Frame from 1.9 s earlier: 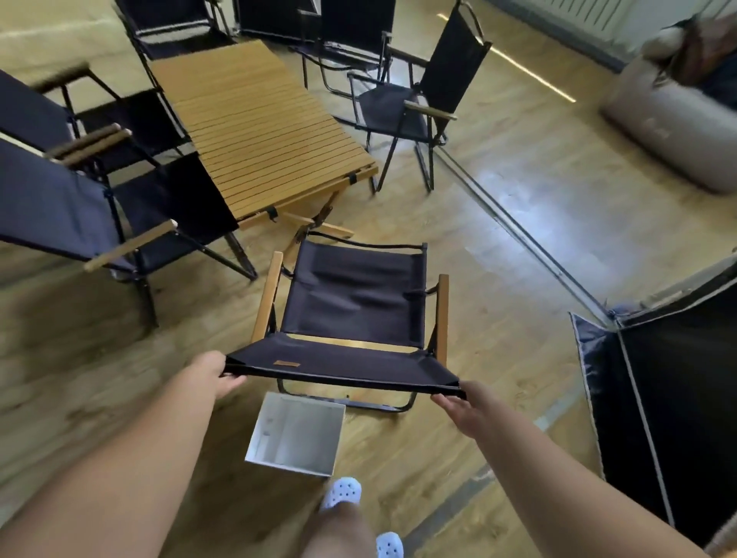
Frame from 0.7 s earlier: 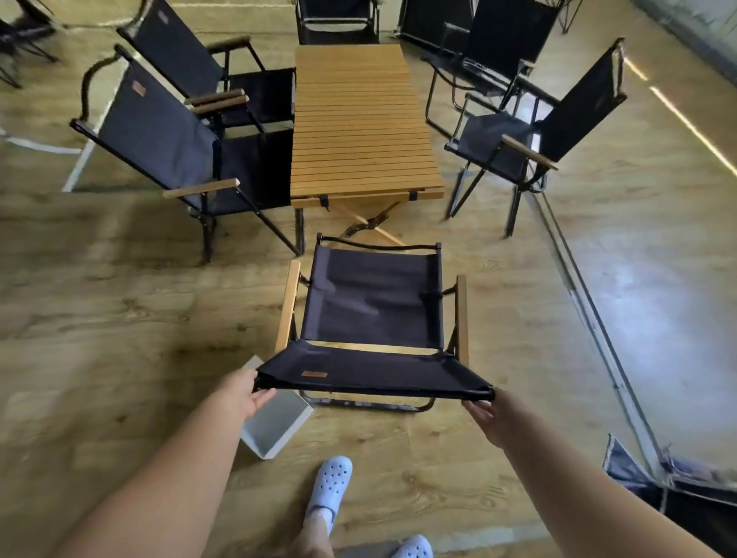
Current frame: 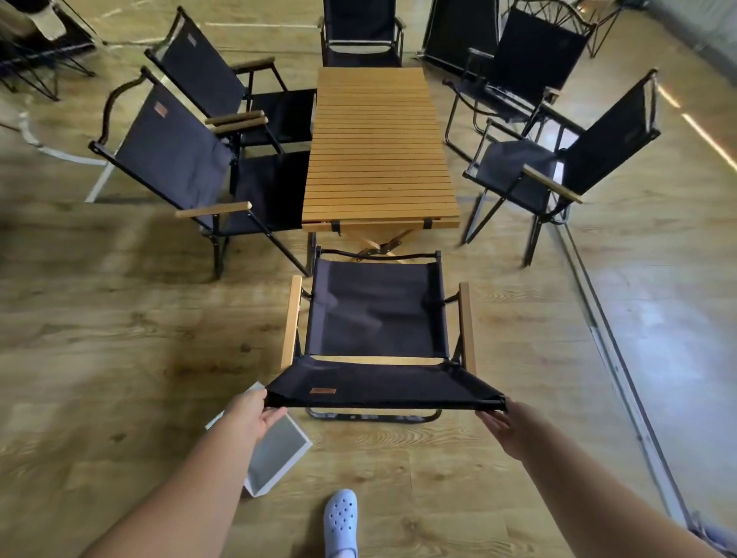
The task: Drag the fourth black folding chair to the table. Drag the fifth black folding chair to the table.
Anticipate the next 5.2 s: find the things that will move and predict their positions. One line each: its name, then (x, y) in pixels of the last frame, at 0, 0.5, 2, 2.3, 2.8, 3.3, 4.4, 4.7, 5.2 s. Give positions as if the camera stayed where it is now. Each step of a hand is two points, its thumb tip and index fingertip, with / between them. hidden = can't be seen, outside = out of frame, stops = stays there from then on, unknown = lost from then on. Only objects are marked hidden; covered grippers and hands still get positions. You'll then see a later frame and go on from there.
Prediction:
black folding chair: (378, 342) (354, 321) stops
left hand: (269, 393)/(269, 396) (287, 336)/(290, 345) (525, 214)/(528, 217) (523, 203)/(523, 210) (573, 178)/(573, 183) (585, 161)/(585, 166) (579, 106)/(576, 115) (608, 104)/(603, 114) (612, 95)/(605, 105)
right hand: (503, 406)/(496, 402) (526, 365)/(527, 383) (661, 220)/(646, 239) (644, 210)/(630, 229) (685, 161)/(671, 180) (694, 138)/(681, 157) (665, 82)/(665, 92) (671, 71)/(669, 86) (661, 59)/(661, 72)

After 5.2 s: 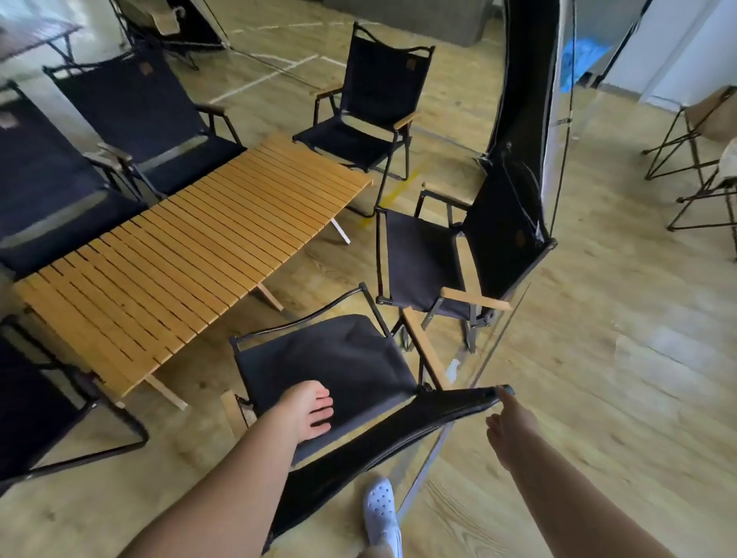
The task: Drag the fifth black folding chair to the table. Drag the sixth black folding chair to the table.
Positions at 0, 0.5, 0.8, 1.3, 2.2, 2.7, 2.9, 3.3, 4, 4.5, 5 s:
black folding chair: (351, 408) (352, 397) (344, 396) (346, 399) (338, 389) (318, 393) (303, 393) (299, 388) (299, 382) stops
left hand: (324, 393)/(330, 397) (364, 365)/(369, 370) (360, 419)/(358, 419) (317, 495)/(324, 515) (253, 452)/(263, 463) (257, 513)/(261, 517) (252, 522)/(258, 525) (249, 504)/(254, 503) (376, 348)/(377, 349) (588, 279)/(591, 284) (586, 215)/(588, 219)
right hand: (495, 386)/(493, 406) (500, 385)/(502, 384) (492, 391)/(494, 385) (479, 370)/(485, 373) (458, 345)/(461, 352) (436, 328)/(437, 329) (409, 312)/(411, 310) (401, 303)/(403, 305) (471, 284)/(467, 289) (652, 245)/(642, 246) (643, 187)/(634, 191)

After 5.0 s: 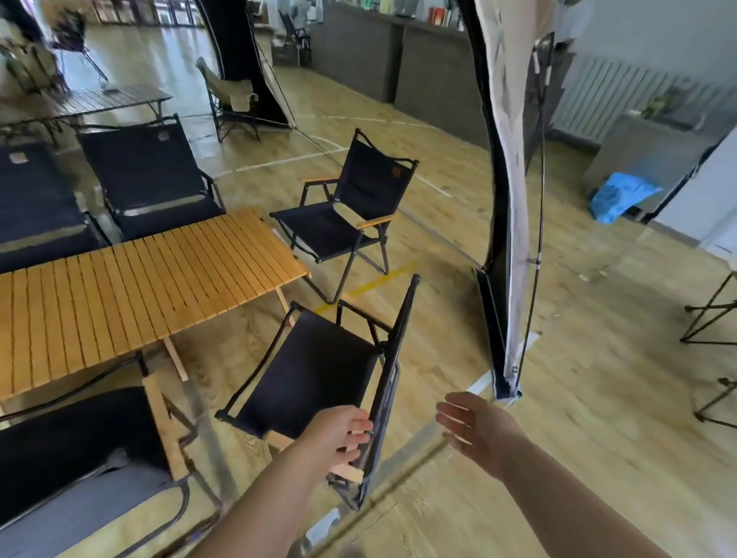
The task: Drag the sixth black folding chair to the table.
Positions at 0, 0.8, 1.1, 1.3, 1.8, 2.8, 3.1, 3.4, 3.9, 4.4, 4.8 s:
black folding chair: (340, 385) (340, 385) (340, 380) (340, 381) (338, 378) (311, 366) (310, 366) (309, 370) (316, 377) (312, 384) (308, 383)
left hand: (361, 414)/(370, 420) (385, 352)/(394, 358) (388, 364)/(395, 385) (382, 371)/(385, 389) (378, 374)/(376, 384) (257, 372)/(252, 391) (244, 374)/(237, 386) (241, 392)/(236, 393) (250, 412)/(251, 413) (264, 426)/(264, 431) (255, 417)/(255, 423)
right hand: (450, 400)/(444, 400) (418, 295)/(422, 302) (411, 302)/(413, 306) (403, 305)/(406, 313) (402, 306)/(399, 308) (378, 316)/(382, 330) (396, 300)/(405, 306) (392, 306)/(394, 311) (410, 319)/(408, 327) (404, 312)/(407, 326) (390, 306)/(393, 314)

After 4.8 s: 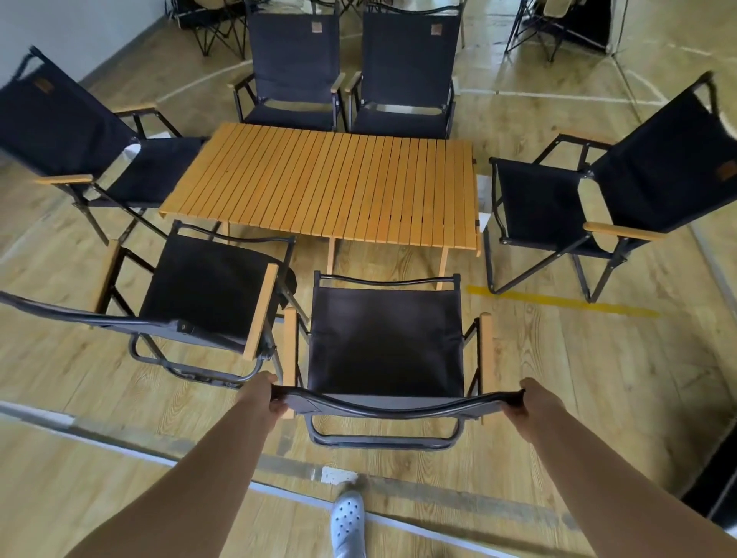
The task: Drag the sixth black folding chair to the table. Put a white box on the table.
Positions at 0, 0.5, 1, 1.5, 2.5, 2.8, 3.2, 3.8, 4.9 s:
black folding chair: (387, 366) (389, 347) (390, 351) (389, 352) (386, 336) (376, 320) stops
left hand: (279, 379)/(279, 383) (282, 342)/(282, 347) (273, 361)/(274, 365) (262, 407)/(269, 398) (265, 373)/(265, 376) (285, 334)/(282, 322) (398, 341)/(405, 343) (570, 529)/(573, 539) outside
right hand: (518, 377)/(515, 389) (509, 365)/(508, 373) (513, 397)/(512, 403) (515, 439)/(504, 433) (501, 394)/(492, 400) (529, 384)/(522, 408) (581, 419)/(577, 443) outside outside

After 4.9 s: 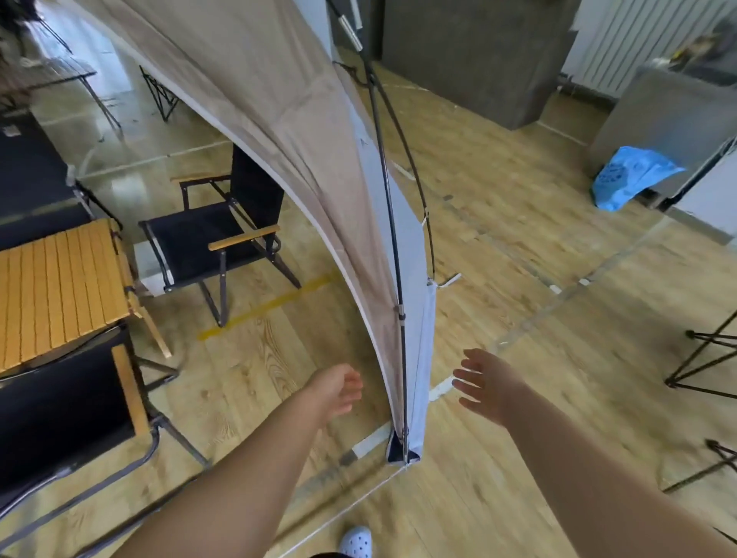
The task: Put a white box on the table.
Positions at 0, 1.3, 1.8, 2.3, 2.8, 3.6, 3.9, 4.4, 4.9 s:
left hand: (355, 374)/(363, 380) (488, 229)/(492, 235) (462, 167)/(467, 171) (459, 138)/(464, 139) (436, 128)/(441, 127) (355, 93)/(358, 95) (332, 95)/(334, 94) (315, 84)/(317, 85) (265, 81)/(267, 79)
right hand: (460, 355)/(458, 365) (568, 201)/(563, 212) (526, 146)/(523, 156) (501, 108)/(500, 116) (471, 94)/(470, 103) (378, 70)/(377, 76) (340, 70)/(343, 74) (303, 62)/(306, 65) (268, 63)/(271, 68)

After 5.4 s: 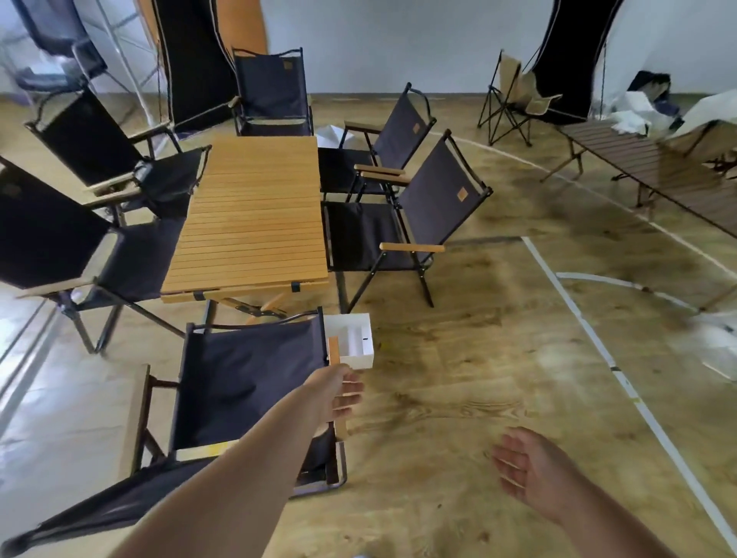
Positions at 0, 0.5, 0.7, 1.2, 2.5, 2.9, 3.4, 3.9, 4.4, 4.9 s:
white open box: (349, 341) (349, 341) (349, 341) (349, 341) (349, 341) (349, 335) (334, 297) (316, 253) (295, 200) (267, 210)
left hand: (353, 375)/(364, 381) (372, 323)/(378, 329) (387, 309)/(386, 319) (370, 296)/(376, 299) (353, 344)/(352, 356) (355, 350)/(357, 348) unknown
right hand: (501, 431)/(491, 440) (465, 340)/(458, 350) (464, 306)/(460, 316) (422, 284)/(423, 295) (369, 341)/(375, 341) (375, 351)/(372, 349) unknown

